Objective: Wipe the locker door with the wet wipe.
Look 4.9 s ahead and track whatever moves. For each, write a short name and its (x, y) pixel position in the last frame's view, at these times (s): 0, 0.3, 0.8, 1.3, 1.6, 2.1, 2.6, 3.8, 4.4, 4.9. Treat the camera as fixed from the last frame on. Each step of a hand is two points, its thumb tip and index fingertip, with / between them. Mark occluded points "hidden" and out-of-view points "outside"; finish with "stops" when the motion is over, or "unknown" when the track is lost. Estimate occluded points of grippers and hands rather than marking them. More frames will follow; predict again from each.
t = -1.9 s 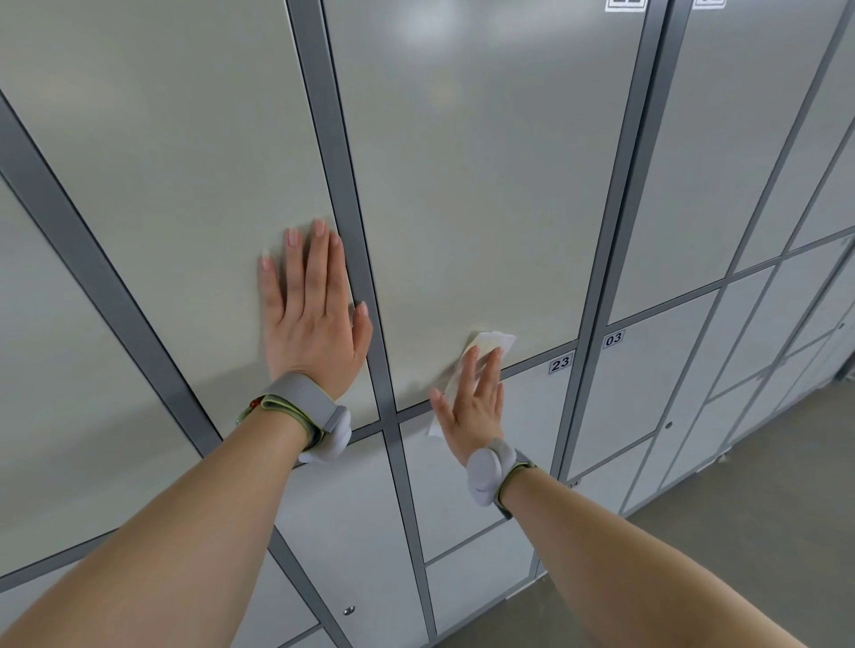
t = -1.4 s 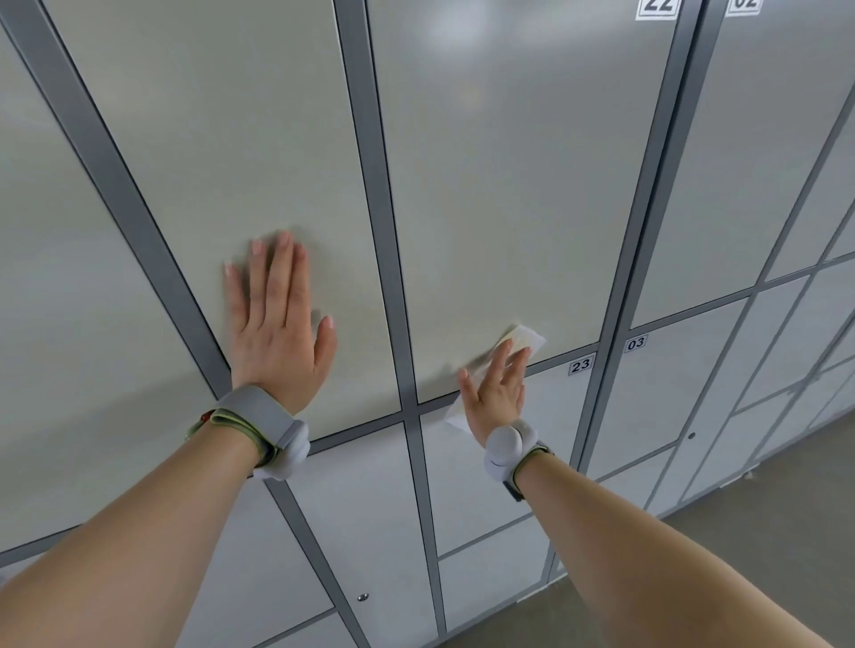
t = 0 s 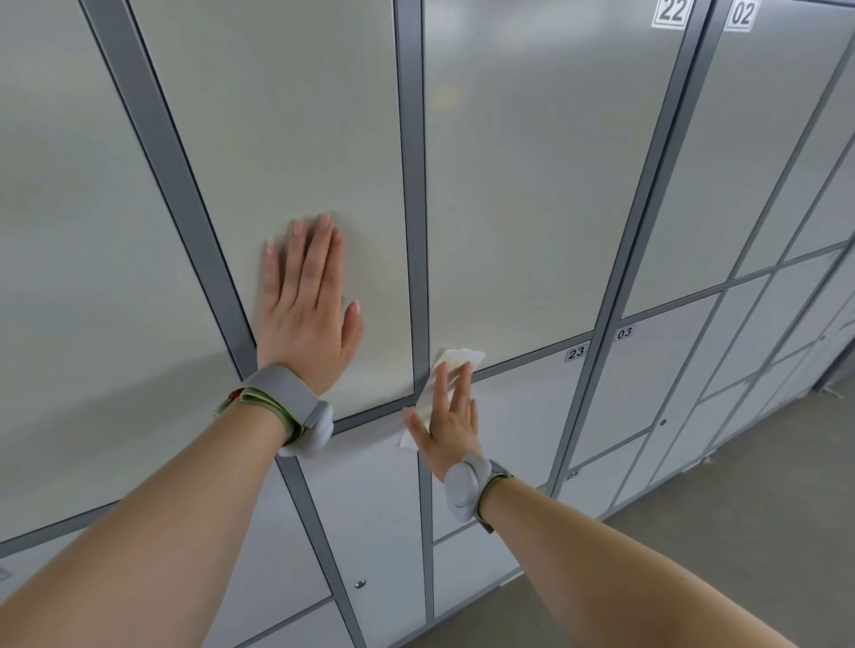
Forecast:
white wet wipe: (442, 391) (449, 388) (432, 381) (422, 373) (418, 372) (414, 311) (409, 105) outside outside outside
left hand: (346, 290)/(327, 223) (286, 306)/(254, 239) (281, 309)/(250, 245) (282, 309)/(251, 245) (279, 310)/(252, 244) (218, 250)/(162, 165) (145, 82)/outside unknown
right hand: (402, 407)/(448, 361) (419, 384)/(461, 347) (407, 402)/(434, 352) (388, 400)/(417, 345) (380, 402)/(415, 343) (368, 345)/(403, 281) (323, 135)/(367, 60) outside outside unknown

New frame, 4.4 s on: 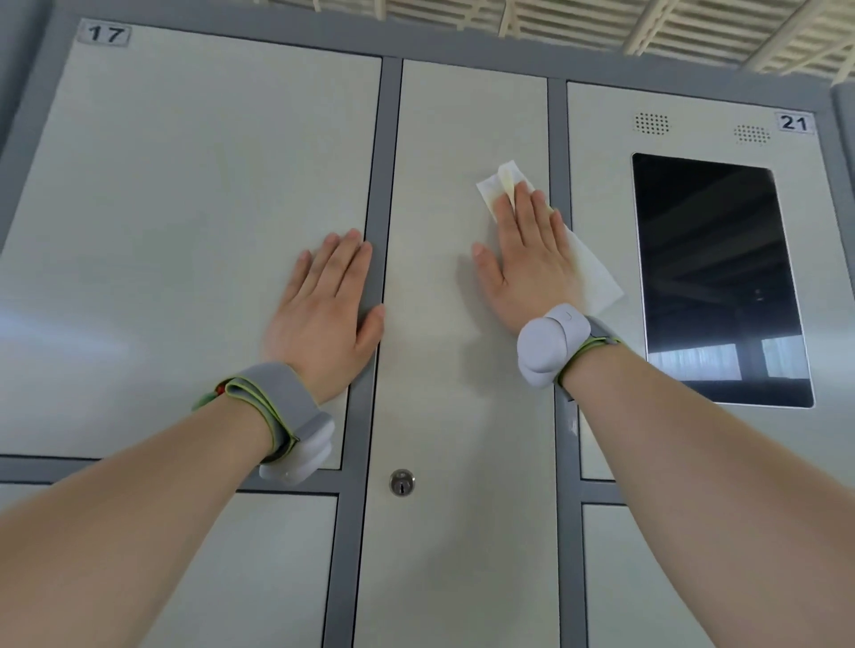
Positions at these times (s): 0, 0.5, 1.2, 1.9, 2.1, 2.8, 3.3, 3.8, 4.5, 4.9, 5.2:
white wet wipe: (548, 242) (542, 167) (542, 144) (531, 117) (548, 119) (505, 122) (466, 105) (467, 109) (466, 131) (439, 172) (465, 155)
left hand: (376, 299)/(358, 244) (333, 186)/(320, 131) (333, 179)/(316, 120) (332, 179)/(316, 118) (336, 178)/(318, 118) (331, 175)/(310, 113) (321, 169)/(279, 110) (312, 170)/(270, 113) (310, 172)/(269, 117) stops
right hand: (479, 241)/(503, 189) (461, 163)/(494, 115) (472, 138)/(485, 99) (453, 122)/(461, 79) (480, 117)/(486, 78) (440, 122)/(440, 88) (387, 114)/(399, 66) (389, 116)/(397, 65) (396, 147)/(394, 105) (372, 203)/(359, 159) (397, 172)/(393, 125)

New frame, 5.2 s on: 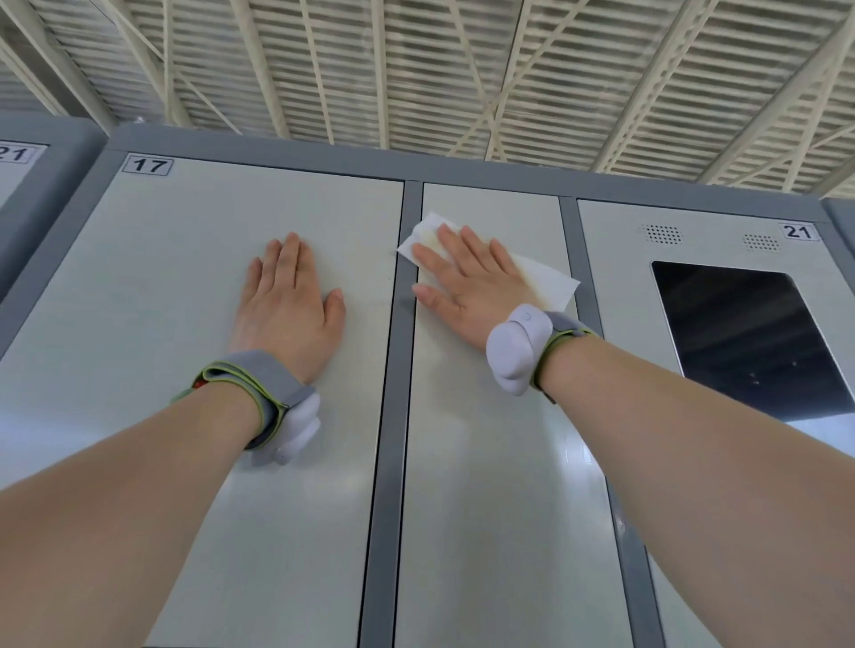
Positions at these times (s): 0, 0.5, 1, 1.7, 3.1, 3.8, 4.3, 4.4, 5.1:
white wet wipe: (488, 267) (497, 290) (497, 319) (530, 291) (568, 279) (577, 308) (570, 309) (557, 321) (525, 340)
left hand: (327, 288)/(295, 236) (326, 293)/(295, 243) (332, 291)/(296, 245) (337, 297)/(297, 248) (372, 315)/(330, 265) (371, 317)/(330, 267) (369, 318)/(327, 268) (371, 319)/(329, 269) (366, 327)/(334, 270)
right hand: (419, 284)/(415, 241) (430, 313)/(418, 268) (443, 368)/(411, 308) (461, 315)/(450, 267) (497, 283)/(499, 239) (498, 315)/(503, 265) (493, 317)/(498, 267) (485, 338)/(480, 282) (459, 370)/(440, 309)

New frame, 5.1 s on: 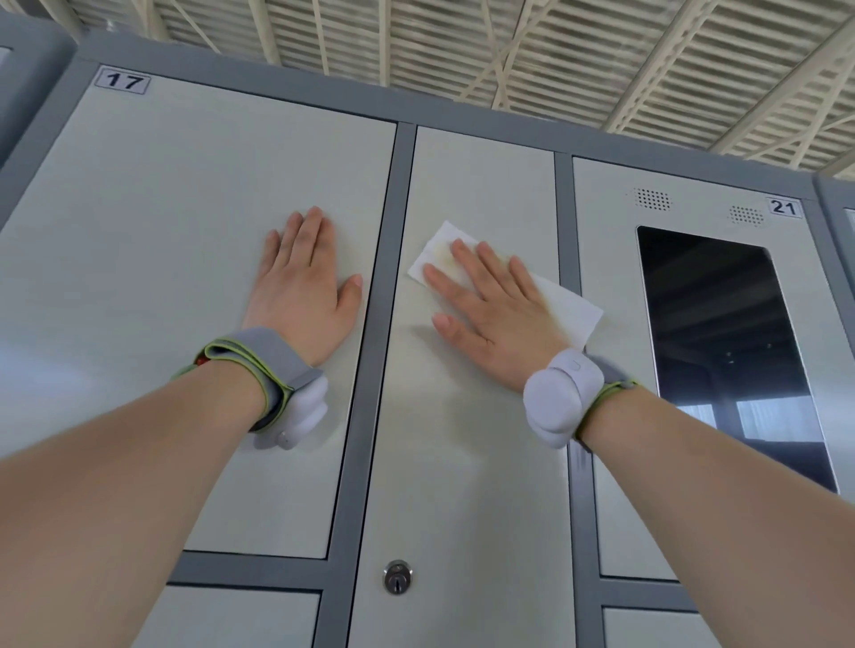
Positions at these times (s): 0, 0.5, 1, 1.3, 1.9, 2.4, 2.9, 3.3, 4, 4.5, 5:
white wet wipe: (505, 291) (484, 283) (487, 283) (467, 313) (458, 318) (462, 316) (481, 303) (490, 329) (512, 305) (521, 316) (509, 355)
left hand: (349, 270)/(320, 209) (342, 295)/(321, 226) (330, 310)/(317, 249) (328, 313)/(313, 251) (322, 311)/(312, 252) (319, 312)/(311, 256) (313, 311)/(311, 254) (314, 310)/(308, 258) (316, 312)/(309, 257) (316, 312)/(307, 259) (315, 319)/(304, 264)
right hand: (438, 316)/(424, 257) (405, 299)/(403, 245) (409, 290)/(414, 236) (404, 341)/(380, 281) (390, 350)/(370, 285) (391, 346)/(379, 277) (407, 325)/(401, 261) (419, 366)/(407, 293) (437, 325)/(431, 260) (456, 357)/(439, 280) (453, 407)/(424, 328)

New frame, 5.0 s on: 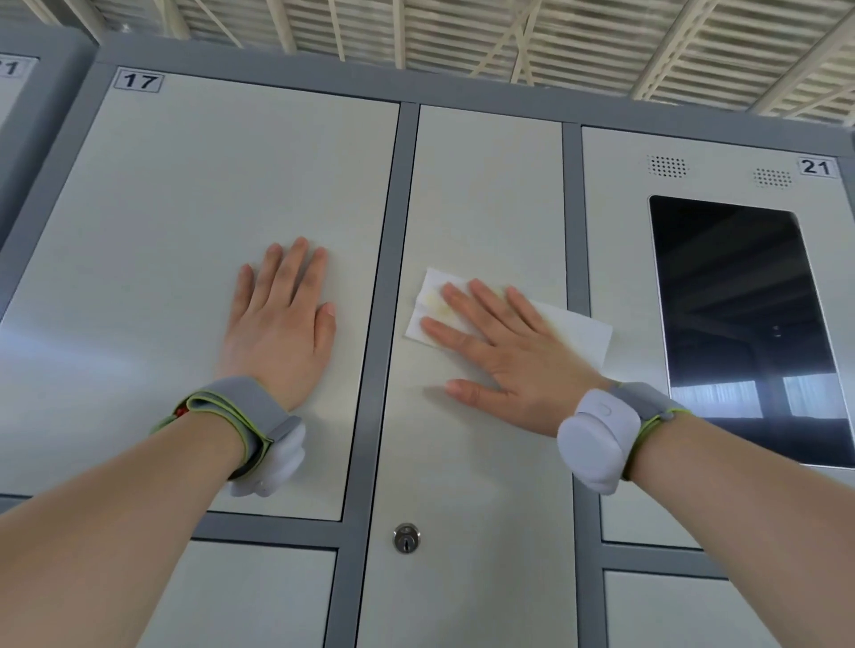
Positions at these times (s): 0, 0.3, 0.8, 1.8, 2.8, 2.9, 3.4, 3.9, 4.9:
white wet wipe: (509, 330) (537, 296) (559, 287) (571, 322) (579, 300) (574, 301) (565, 329) (527, 359) (503, 322)
left hand: (325, 301)/(315, 249) (320, 307)/(314, 245) (332, 303)/(311, 250) (359, 338)/(319, 285) (351, 342)/(319, 291) (350, 341)/(319, 290) (349, 340)/(320, 292) (348, 341)/(321, 293) (330, 339)/(310, 282)
right hand: (454, 381)/(428, 307) (464, 326)/(456, 254) (479, 300)/(482, 239) (506, 347)/(499, 271) (511, 306)/(510, 242) (502, 308)/(506, 245) (486, 342)/(492, 277) (453, 391)/(454, 319) (428, 339)/(436, 271)

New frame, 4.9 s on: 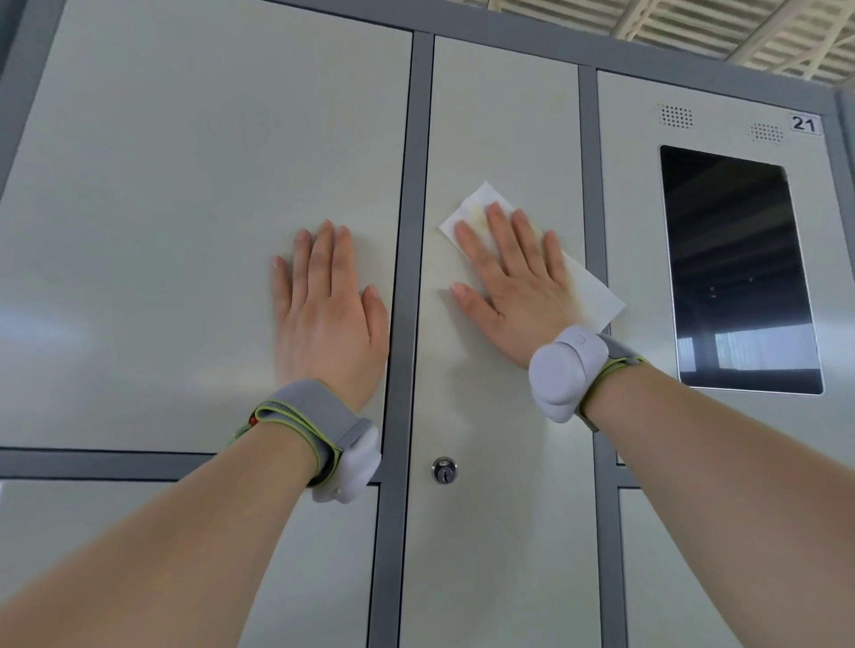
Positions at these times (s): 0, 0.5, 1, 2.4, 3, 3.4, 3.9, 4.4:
white wet wipe: (530, 266) (519, 292) (495, 343) (481, 374) (479, 386) (493, 341) (505, 360) (511, 402)
left hand: (361, 283)/(330, 226) (306, 296)/(282, 239) (309, 304)/(281, 248) (305, 305)/(283, 250) (306, 306)/(282, 246) (307, 307)/(285, 251) (308, 322)/(285, 262) (311, 340)/(283, 278)
right hand: (459, 283)/(459, 216) (443, 312)/(445, 242) (425, 382)/(420, 305) (407, 406)/(414, 328) (407, 424)/(412, 338) (415, 367)/(427, 289) (429, 392)/(434, 312) (440, 450)/(425, 372)

